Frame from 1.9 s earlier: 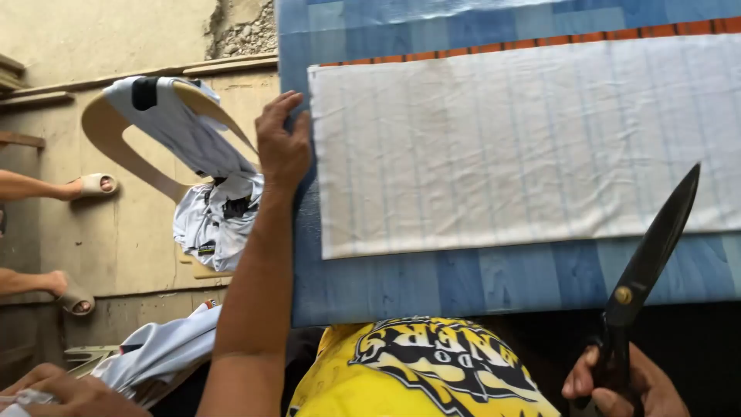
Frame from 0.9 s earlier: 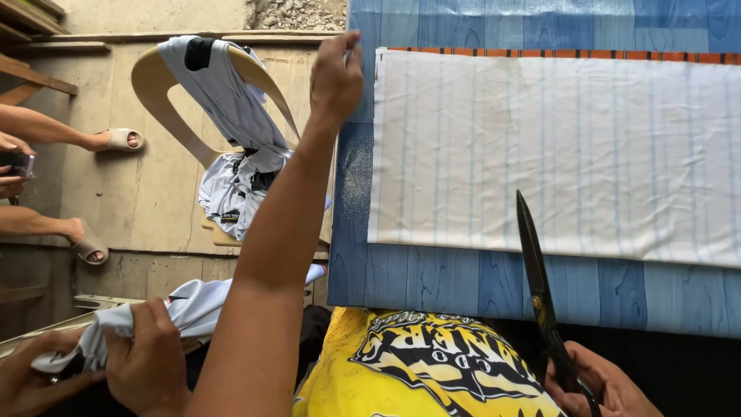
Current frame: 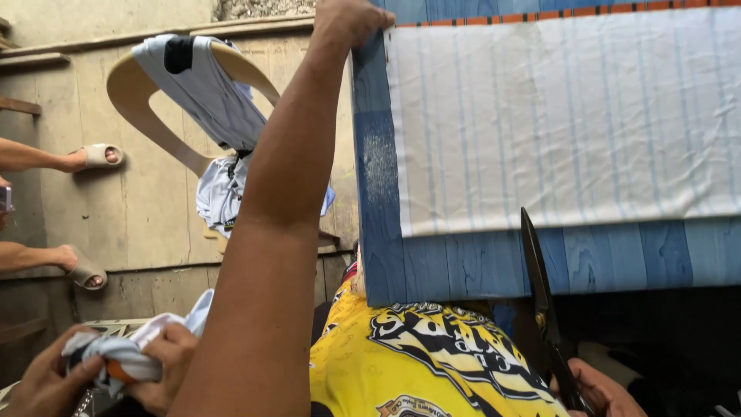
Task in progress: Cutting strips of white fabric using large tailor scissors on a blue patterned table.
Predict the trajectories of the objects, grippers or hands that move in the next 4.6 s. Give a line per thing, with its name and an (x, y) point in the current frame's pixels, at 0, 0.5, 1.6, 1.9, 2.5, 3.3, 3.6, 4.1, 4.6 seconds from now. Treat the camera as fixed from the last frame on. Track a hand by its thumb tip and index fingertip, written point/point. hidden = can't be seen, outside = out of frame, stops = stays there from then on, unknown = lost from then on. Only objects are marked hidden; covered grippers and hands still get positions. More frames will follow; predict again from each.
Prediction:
large black tailor scissors: (544, 321) (554, 322) (438, 345) (427, 344) (419, 342) (420, 307) (419, 274) (422, 271) (418, 234)
thin white fabric edge strip: hidden hidden hidden hidden hidden (395, 169) (396, 161) (393, 155) (395, 143)
left hand: (395, 18)/(369, 20) (390, 23)/outside (400, 234)/(395, 221) (402, 233)/(398, 221) (398, 226)/(400, 223) (395, 214)/(393, 215) (394, 209)/(395, 213) (387, 206)/(392, 215) (388, 201)/(391, 209)
right hand: (558, 404)/(550, 387) (580, 400)/(565, 382) (458, 398)/(434, 400) (425, 398)/(421, 388) (417, 400)/(410, 393) (408, 354)/(414, 368) (413, 310)/(410, 334) (408, 318)/(427, 341) (411, 274)/(416, 297)

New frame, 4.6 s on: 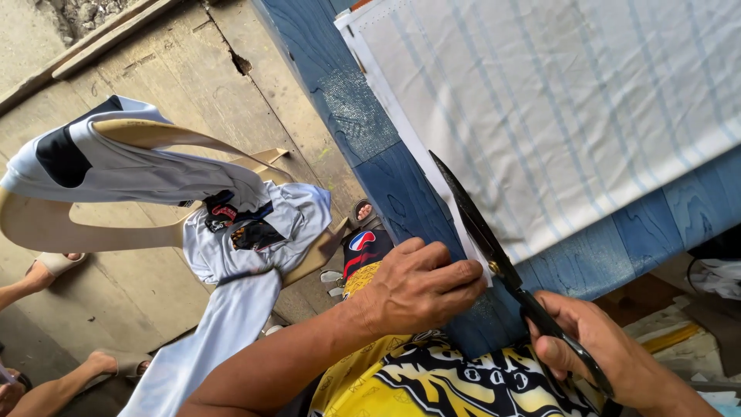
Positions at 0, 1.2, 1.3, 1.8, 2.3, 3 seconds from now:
large black tailor scissors: (501, 265) (467, 209) (465, 204) (446, 174) (437, 159) (408, 125)
thin white fabric edge strip: (438, 183) (420, 159) (418, 157) (416, 156) (415, 158) (413, 167)
left hand: (472, 271)/(481, 279) (467, 275)/(472, 284) (466, 275)/(471, 284) (467, 275)/(470, 282) (469, 278)/(465, 289) (472, 283)/(468, 290)
right hand: (533, 337)/(535, 342) (505, 270)/(506, 293) (503, 265)/(502, 289) (490, 233)/(489, 268) (474, 217)/(484, 248) (448, 178)/(458, 217)

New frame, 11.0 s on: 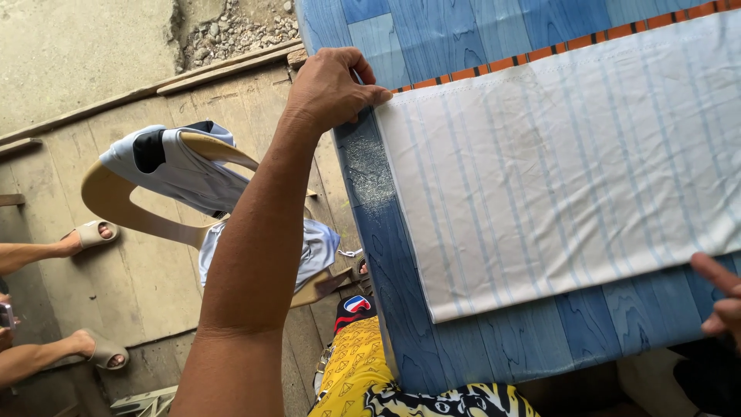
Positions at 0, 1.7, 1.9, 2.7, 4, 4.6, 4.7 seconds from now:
large black tailor scissors: hidden hidden hidden (509, 407) (503, 391) (499, 378) (499, 376)
left hand: (393, 93)/(371, 88) (430, 202)/(413, 166) (460, 300)/(442, 246) (463, 313)/(447, 249) (462, 310)/(442, 248) stops

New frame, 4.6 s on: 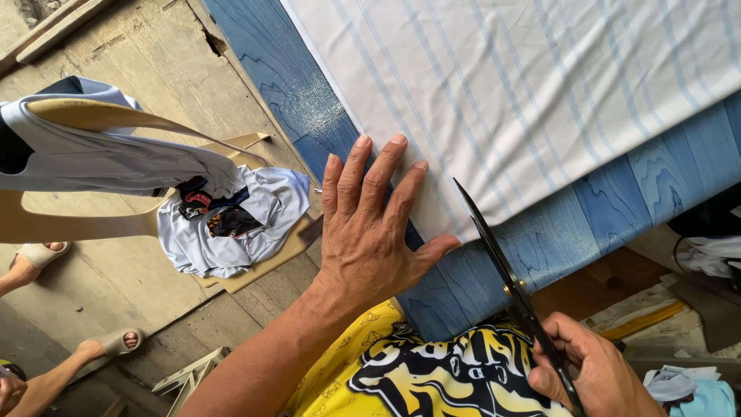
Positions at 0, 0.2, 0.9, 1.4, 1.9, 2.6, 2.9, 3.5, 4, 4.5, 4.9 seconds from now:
large black tailor scissors: (513, 287) (513, 286) (517, 290) (503, 267) (504, 260) (497, 243) (486, 216) (477, 196) (470, 181) (449, 143) (452, 137)
left hand: (461, 237)/(421, 166) (461, 238)/(421, 165) (458, 234)/(418, 166) (455, 228)/(413, 165) (453, 226)/(413, 164) (448, 221)/(412, 163) (449, 223)/(414, 165) (444, 219)/(413, 163) stops
right hand: (522, 359)/(538, 358) (519, 355)/(537, 355) (530, 352)/(542, 361) (513, 337)/(526, 339) (514, 328)/(528, 332) (504, 305)/(524, 315) (500, 278)/(508, 296) (500, 254)/(501, 270) (483, 242)/(499, 262) (472, 201)/(479, 232) (466, 207)/(483, 228)

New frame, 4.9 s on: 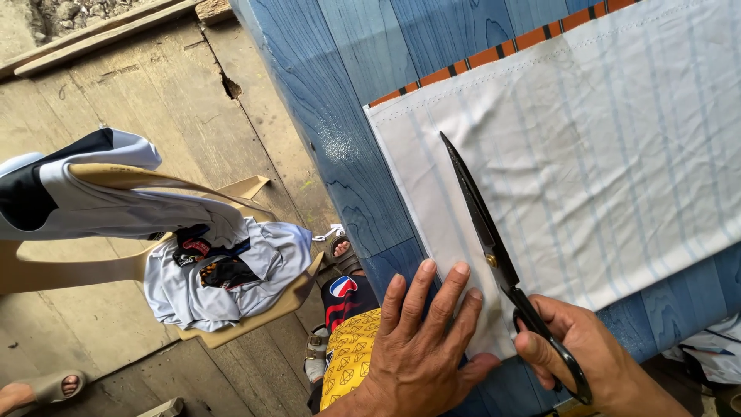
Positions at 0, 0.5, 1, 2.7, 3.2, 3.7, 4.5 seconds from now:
large black tailor scissors: (497, 258) (490, 235) (485, 222) hidden hidden hidden (579, 408)
left hand: (501, 352)/(478, 295) (502, 353)/(477, 297) (504, 356)/(479, 297) (452, 122)/(475, 58) (434, 116)/(463, 58) (509, 170)/(475, 75) (514, 218)/(489, 110)
right hand: (514, 333)/(522, 348) (515, 309)/(516, 326) (508, 298)/(513, 314) unknown

